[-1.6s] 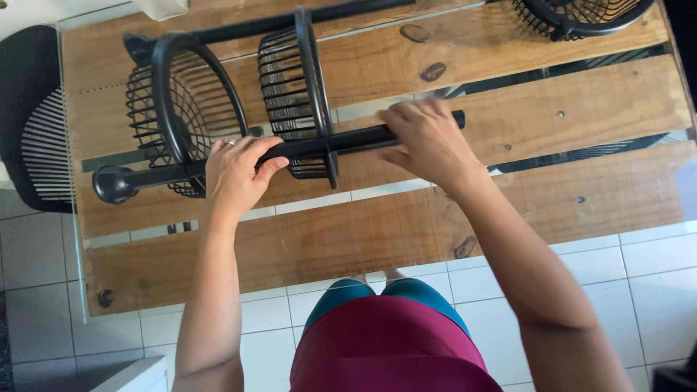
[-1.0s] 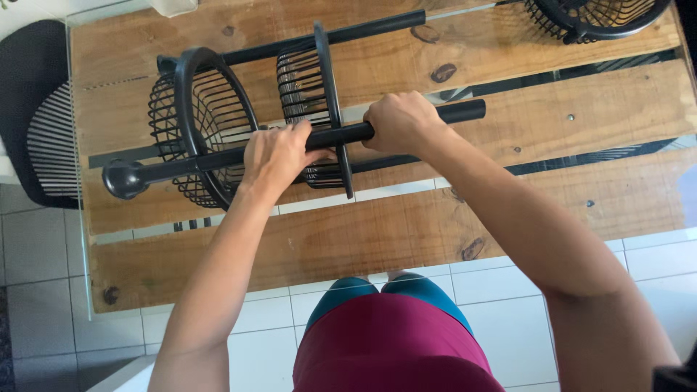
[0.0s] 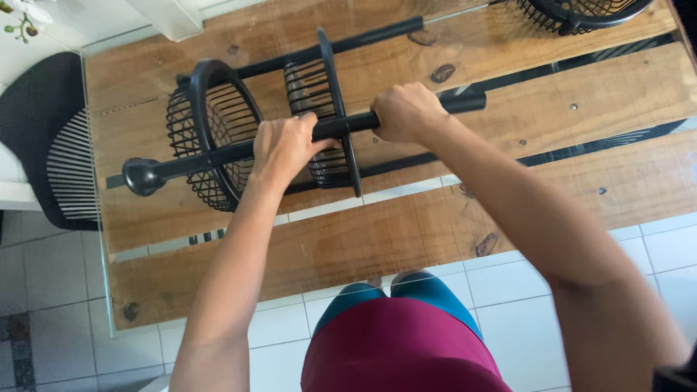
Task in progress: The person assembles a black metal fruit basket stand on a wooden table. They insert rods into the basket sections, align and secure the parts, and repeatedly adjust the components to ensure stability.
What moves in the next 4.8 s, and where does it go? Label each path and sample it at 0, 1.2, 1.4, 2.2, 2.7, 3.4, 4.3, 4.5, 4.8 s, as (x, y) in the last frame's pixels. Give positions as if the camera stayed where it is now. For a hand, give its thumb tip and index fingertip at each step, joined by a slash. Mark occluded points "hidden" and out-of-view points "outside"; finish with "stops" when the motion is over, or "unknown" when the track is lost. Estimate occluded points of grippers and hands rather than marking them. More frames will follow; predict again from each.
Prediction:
black tiered basket stand: (265, 125) (256, 128) (251, 120) (262, 119) (262, 119) (262, 119) (234, 114) (238, 114) (247, 116)
short black rod: (417, 112) (425, 115) (441, 116) outside (550, 5) outside stops
short black rod: (397, 164) (383, 158) (398, 144) (423, 105) (423, 105) (423, 105) (381, 141) (384, 154) (398, 163)
short black rod: (377, 35) (368, 24) (369, 14) outside outside outside (370, 17) (366, 25) (370, 60)
left hand: (336, 145)/(311, 135) (337, 139)/(311, 110) (365, 137)/(343, 97) outside (507, 10)/(507, 8) (524, 71)/(519, 52) (301, 187)/(292, 169) (310, 184)/(297, 165) (314, 199)/(310, 182)
right hand: (382, 131)/(386, 124) (401, 129)/(395, 109) (425, 134)/(407, 111) outside (544, 13)/outside outside (357, 163)/(347, 147) (364, 167)/(347, 155) (372, 183)/(359, 169)

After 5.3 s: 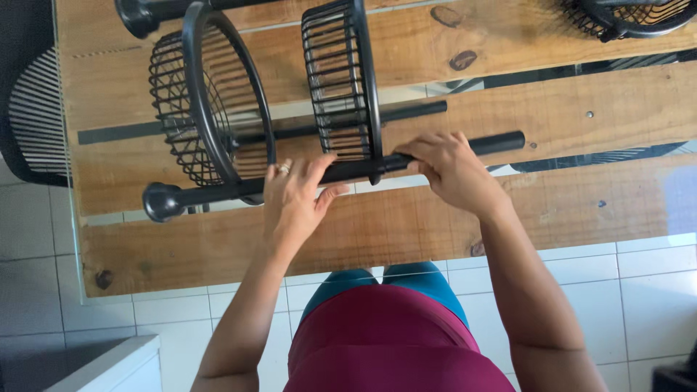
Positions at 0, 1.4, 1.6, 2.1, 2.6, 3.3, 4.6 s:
black tiered basket stand: (267, 100) (268, 92) (268, 93) (264, 102) (262, 102) (264, 99) (257, 70)
short black rod: (455, 150) (445, 82) (446, 82) (439, 91) (443, 88) (446, 95) (549, 47)
short black rod: (412, 111) (414, 135) (415, 137) (410, 145) (407, 142) (407, 144) (419, 89)
left hand: (343, 186)/(329, 159) (348, 113)/(337, 89) (349, 112)/(337, 88) (355, 126)/(329, 102) (346, 130)/(318, 114) (345, 125)/(316, 110) (493, 72)/(494, 38)
right hand: (415, 166)/(399, 149) (576, 149)/(620, 87) (557, 143)/(599, 83) (400, 119)/(408, 94) (403, 81)/(406, 82) (422, 95)/(426, 92) (504, 77)/(502, 42)

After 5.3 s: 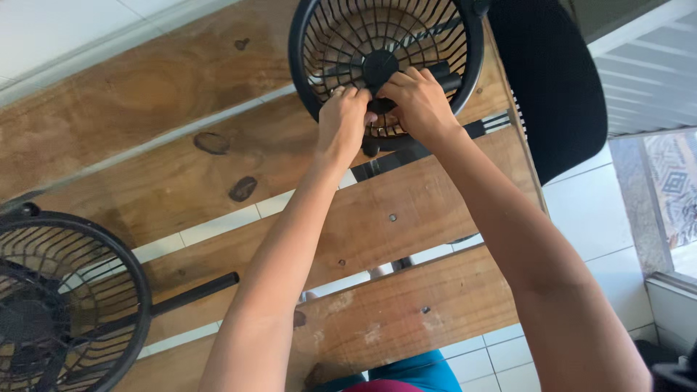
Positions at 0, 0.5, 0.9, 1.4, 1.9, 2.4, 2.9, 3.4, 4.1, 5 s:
black tiered basket stand: (49, 305) (49, 305) (49, 305) (49, 305) (48, 296) (28, 355) outside outside outside outside
short black rod: (412, 95) (401, 92) (421, 78) (415, 162) stops
short black rod: (194, 294) (194, 294) (194, 294) (194, 294) (221, 304) outside outside outside outside (133, 367)
left hand: (373, 116)/(366, 103) (377, 111)/(375, 107) (366, 240)/(361, 229) outside (157, 324)/(138, 310) (170, 371)/(155, 360) outside outside outside (89, 374)/(36, 369)
right hand: (395, 114)/(380, 95) (395, 106)/(382, 90) (411, 94)/(402, 61) (294, 250)/(289, 231) (218, 298)/(201, 287) (208, 375)/(190, 364) outside outside outside/(258, 387) (146, 330)/(154, 324)

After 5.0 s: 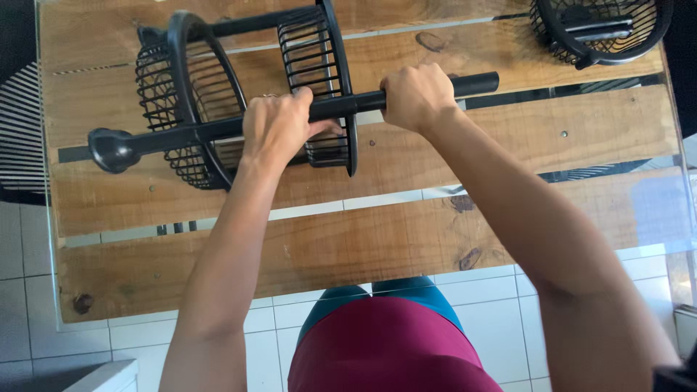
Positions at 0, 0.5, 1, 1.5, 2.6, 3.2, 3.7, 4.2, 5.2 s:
black tiered basket stand: (248, 98) (252, 101) (252, 99) (252, 95) (239, 106) (241, 93) (235, 88) (236, 81) (225, 121)
short black rod: (427, 91) (427, 96) (430, 97) (427, 99) (415, 105) (439, 101) (440, 101) (453, 115) outside
left hand: (337, 131)/(300, 111) (339, 121)/(298, 112) (342, 135)/(305, 121) (349, 139)/(306, 115) (357, 143)/(323, 108) (354, 134)/(323, 106) (353, 124)/(323, 84) (362, 99)/(316, 50) (549, 1)/outside
right hand: (395, 101)/(394, 104) (396, 98)/(397, 99) (401, 106)/(403, 106) (397, 112)/(398, 109) (373, 123)/(385, 99) (427, 99)/(426, 93) (427, 112)/(441, 93) (438, 128)/(446, 105) outside

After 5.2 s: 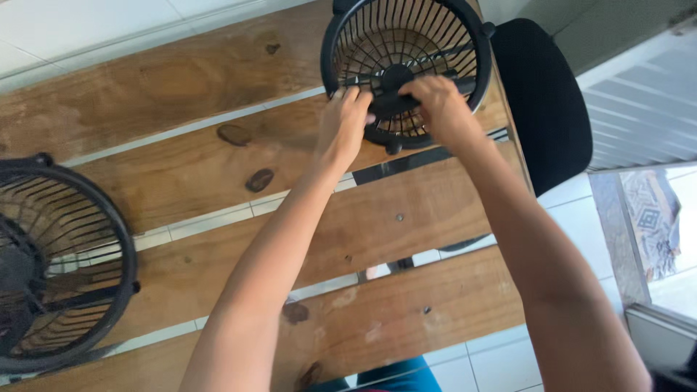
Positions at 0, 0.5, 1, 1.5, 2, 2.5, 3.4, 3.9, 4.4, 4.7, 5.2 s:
black tiered basket stand: (38, 265) (38, 265) (38, 265) (38, 265) (23, 262) (75, 264) (108, 266) (107, 258) (129, 240) (130, 239) (138, 238)
short black rod: (414, 101) (407, 93) (407, 91) (378, 156) stops
left hand: (370, 113)/(369, 100) (364, 100)/(367, 96) (391, 152)/(384, 145) (222, 347)/(215, 335) outside (72, 349)/(41, 332) (122, 339)/(104, 311) (122, 337)/(99, 315) (160, 294)/(136, 286) (166, 296)/(141, 287) (159, 300)/(137, 294)
right hand: (423, 110)/(403, 89) (417, 94)/(397, 80) (413, 98)/(398, 77) (340, 239)/(337, 202) (67, 340)/(78, 288) (136, 342)/(128, 303) (197, 384)/(206, 326) (165, 338)/(175, 312) (188, 282)/(195, 279) (183, 288)/(188, 285) (197, 288)/(198, 271)

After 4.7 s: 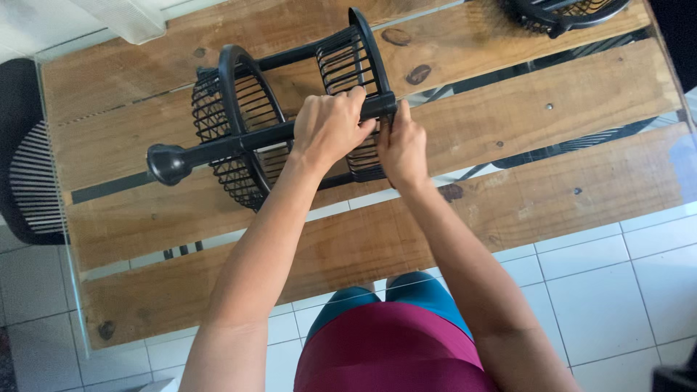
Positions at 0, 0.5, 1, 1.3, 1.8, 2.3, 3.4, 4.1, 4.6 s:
black tiered basket stand: (292, 118) (296, 119) (298, 122) (299, 120) (304, 117) (304, 118) (295, 119) (299, 156) (299, 159)
left hand: (374, 119)/(357, 106) (368, 122)/(353, 112) (372, 122)/(357, 111) (377, 114)/(362, 104) (378, 120)/(365, 107) (376, 115)/(358, 103) (378, 183)/(368, 173) (378, 236)/(369, 230) (361, 132)/(334, 124)
right hand: (384, 117)/(391, 111) (388, 124)/(392, 105) (391, 120)/(392, 113) (392, 113)/(396, 114) (396, 117)/(399, 113) (401, 115)/(406, 108) (403, 171)/(402, 156) (391, 175)/(392, 145) (404, 195)/(418, 147)

